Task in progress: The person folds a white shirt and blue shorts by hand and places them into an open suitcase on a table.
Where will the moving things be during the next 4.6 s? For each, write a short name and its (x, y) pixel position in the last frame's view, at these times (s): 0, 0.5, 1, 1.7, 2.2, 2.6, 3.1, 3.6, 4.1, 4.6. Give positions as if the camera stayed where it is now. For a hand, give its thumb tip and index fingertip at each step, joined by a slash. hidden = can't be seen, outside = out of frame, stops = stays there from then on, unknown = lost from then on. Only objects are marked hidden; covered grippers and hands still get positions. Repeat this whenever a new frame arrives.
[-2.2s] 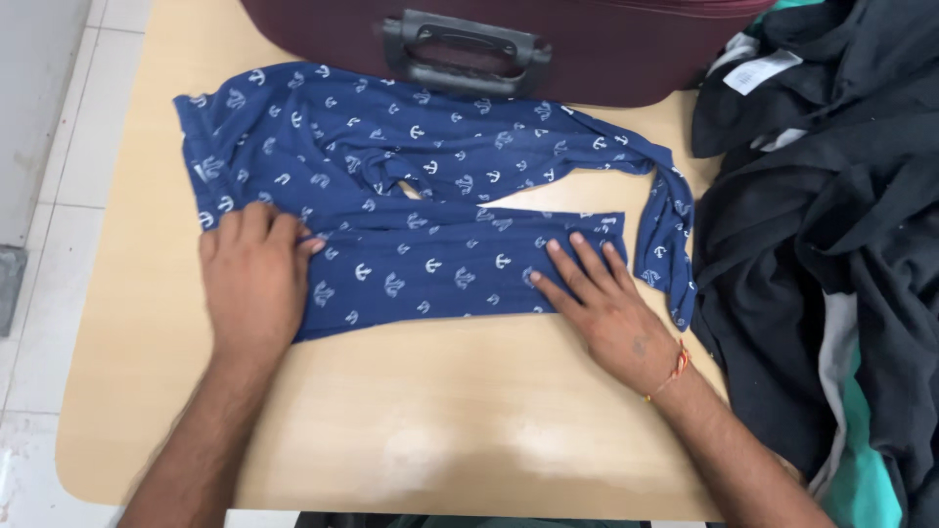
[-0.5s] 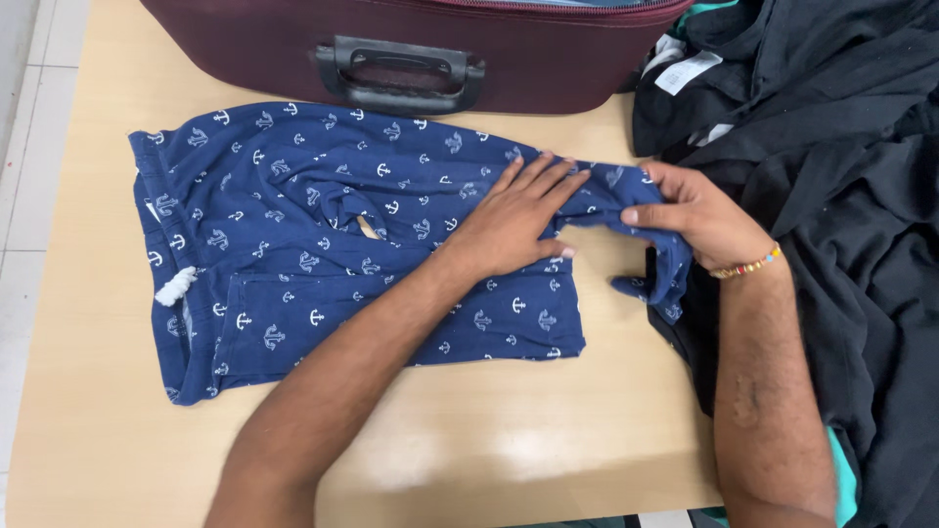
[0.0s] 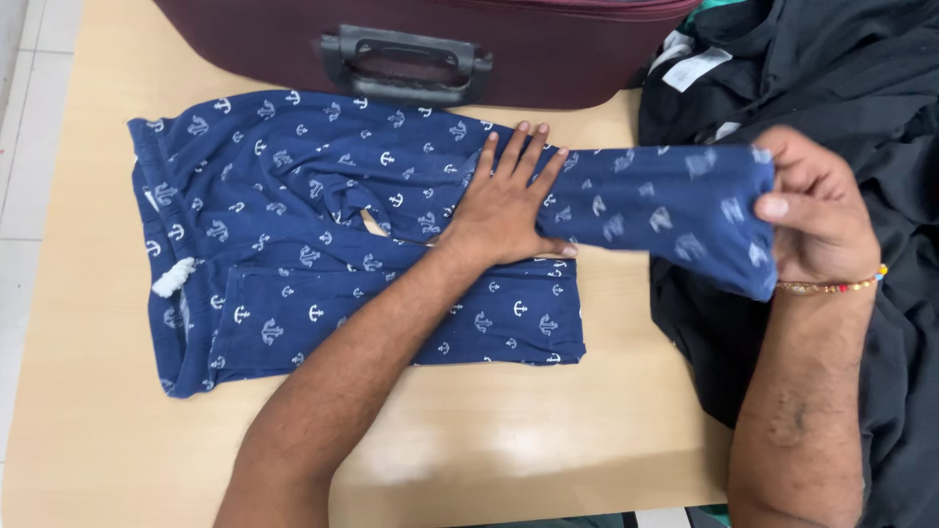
blue anchor-print pants: (359, 238) (366, 245) (371, 249) (381, 247) (393, 245) (399, 245) (412, 245) (424, 243) (440, 243) (448, 223)
left hand: (573, 257)/(558, 150) (587, 273)/(570, 215) (386, 193)/(357, 165) (285, 108)/(267, 112) (349, 129)/(325, 119) (351, 142)/(331, 132) (387, 232)/(389, 162) (402, 246)/(398, 168) (305, 378)/(319, 324) (292, 265)/(325, 244)
right hand: (752, 201)/(736, 174) (476, 113)/(428, 94) (515, 226)/(513, 190) (535, 182)/(545, 140) (519, 195)/(518, 164) (524, 246)/(520, 183) (531, 267)/(532, 193) (545, 314)/(548, 231) (578, 396)/(577, 341) (629, 271)/(614, 255)

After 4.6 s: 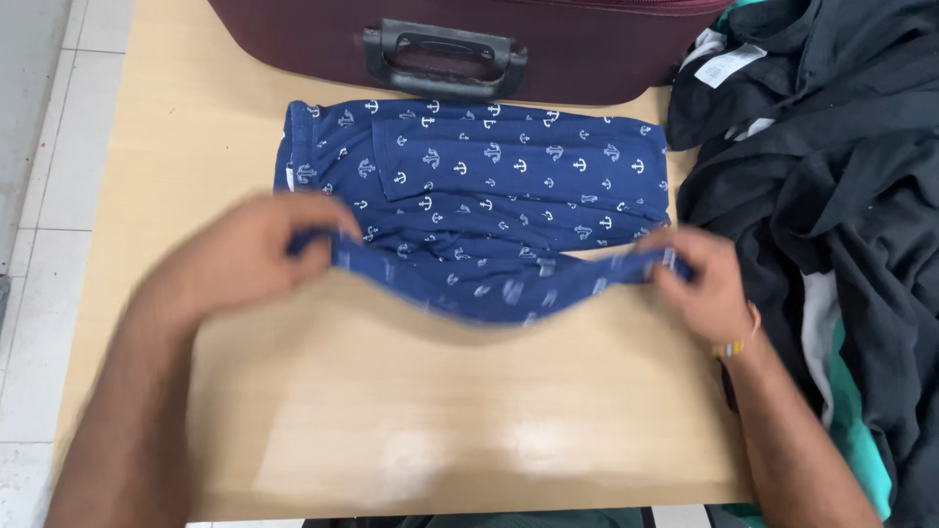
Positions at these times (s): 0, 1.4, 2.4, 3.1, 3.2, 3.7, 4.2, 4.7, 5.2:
blue anchor-print pants: (472, 217) (462, 208) (418, 202) (368, 188) (379, 193) (366, 203) (486, 220) (526, 239) (496, 237)
left hand: (320, 255)/(352, 235) (532, 247)/(496, 161) (487, 162)/(490, 132) (341, 155)/(355, 143) (338, 166)/(353, 146) (267, 154)/(257, 132) (399, 180)/(390, 166) (443, 197)/(440, 158) (515, 281)/(490, 185)
right hand: (651, 268)/(636, 252) (613, 195)/(649, 153) (541, 163)/(586, 94) (393, 200)/(399, 156) (461, 166)/(482, 129) (439, 212)/(460, 153) (550, 228)/(572, 162) (624, 210)/(620, 190) (503, 266)/(515, 194)

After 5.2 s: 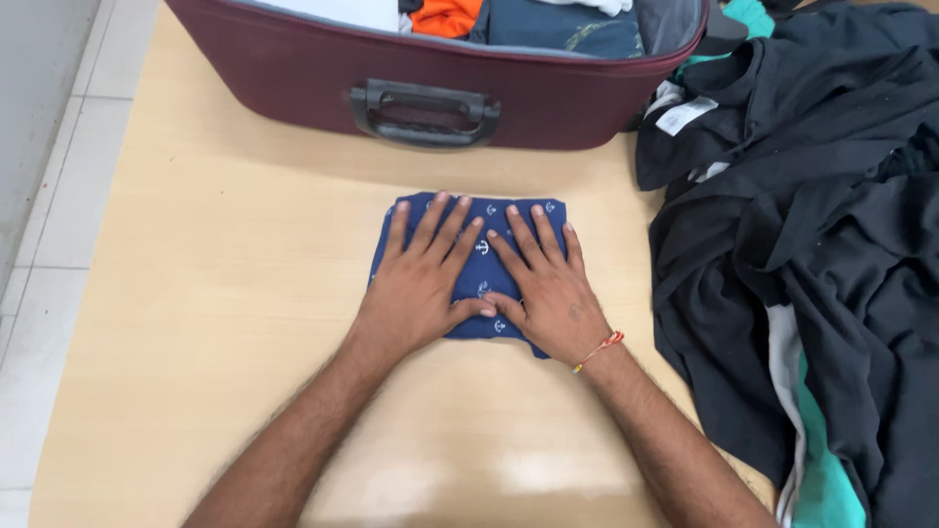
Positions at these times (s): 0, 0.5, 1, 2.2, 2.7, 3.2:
blue anchor-print pants: (475, 270) (470, 274) (471, 274) (471, 271) (488, 308) (558, 251)
left hand: (495, 312)/(470, 221) (456, 274)/(416, 204) (468, 291)/(454, 230) (448, 268)/(422, 220) (442, 295)/(403, 241) (543, 245)/(540, 215)
right hand: (483, 297)/(493, 229) (478, 308)/(492, 239) (485, 300)/(488, 244) (506, 276)/(516, 235) (543, 280)/(553, 265) (620, 215)/(650, 144)

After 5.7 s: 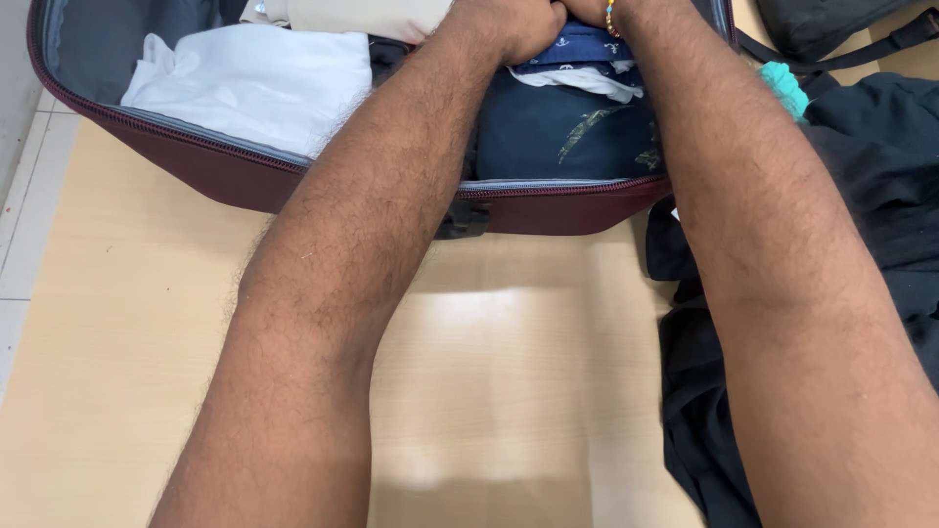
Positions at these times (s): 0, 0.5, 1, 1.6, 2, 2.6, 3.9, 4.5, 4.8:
blue anchor-print pants: (575, 44) (572, 54) (593, 30) (584, 17) (586, 8) (603, 76) stops

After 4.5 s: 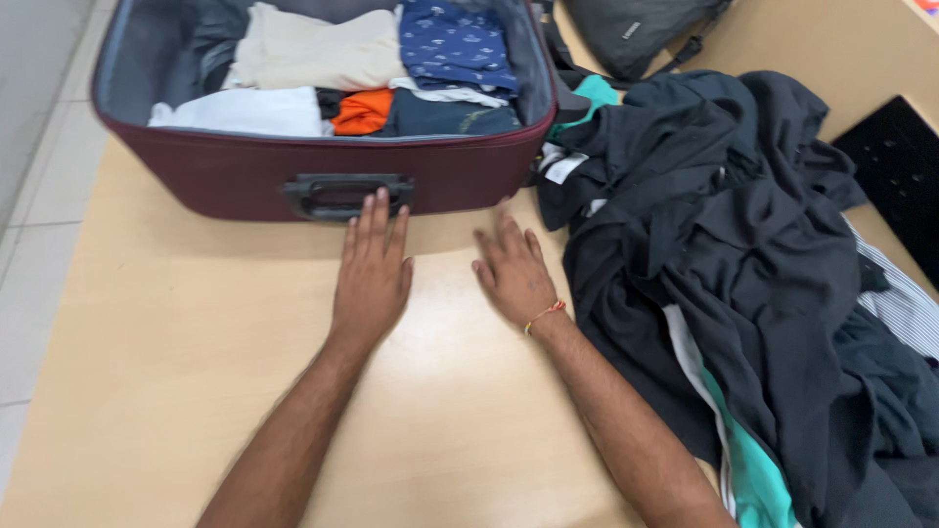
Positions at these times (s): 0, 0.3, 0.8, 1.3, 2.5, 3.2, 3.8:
black trousers: (734, 249) (734, 249) (742, 262) (717, 277) (516, 383) (410, 388) (390, 404)
pile of dark, teal and white clothes: (719, 301) (719, 301) (719, 301) (719, 301) (719, 301) (713, 208) (670, 208)
left hand: (412, 261)/(402, 208) (425, 316)/(420, 283) (421, 320)/(417, 289) (424, 320)/(419, 289) (305, 277)/(301, 248) (368, 301)/(345, 259) (286, 302)/(265, 258)
right hand: (476, 264)/(478, 222) (512, 301)/(512, 268) (710, 253)/(732, 248) (596, 265)/(613, 238) (438, 438)/(427, 407) (656, 259)/(651, 230) (477, 315)/(467, 271)

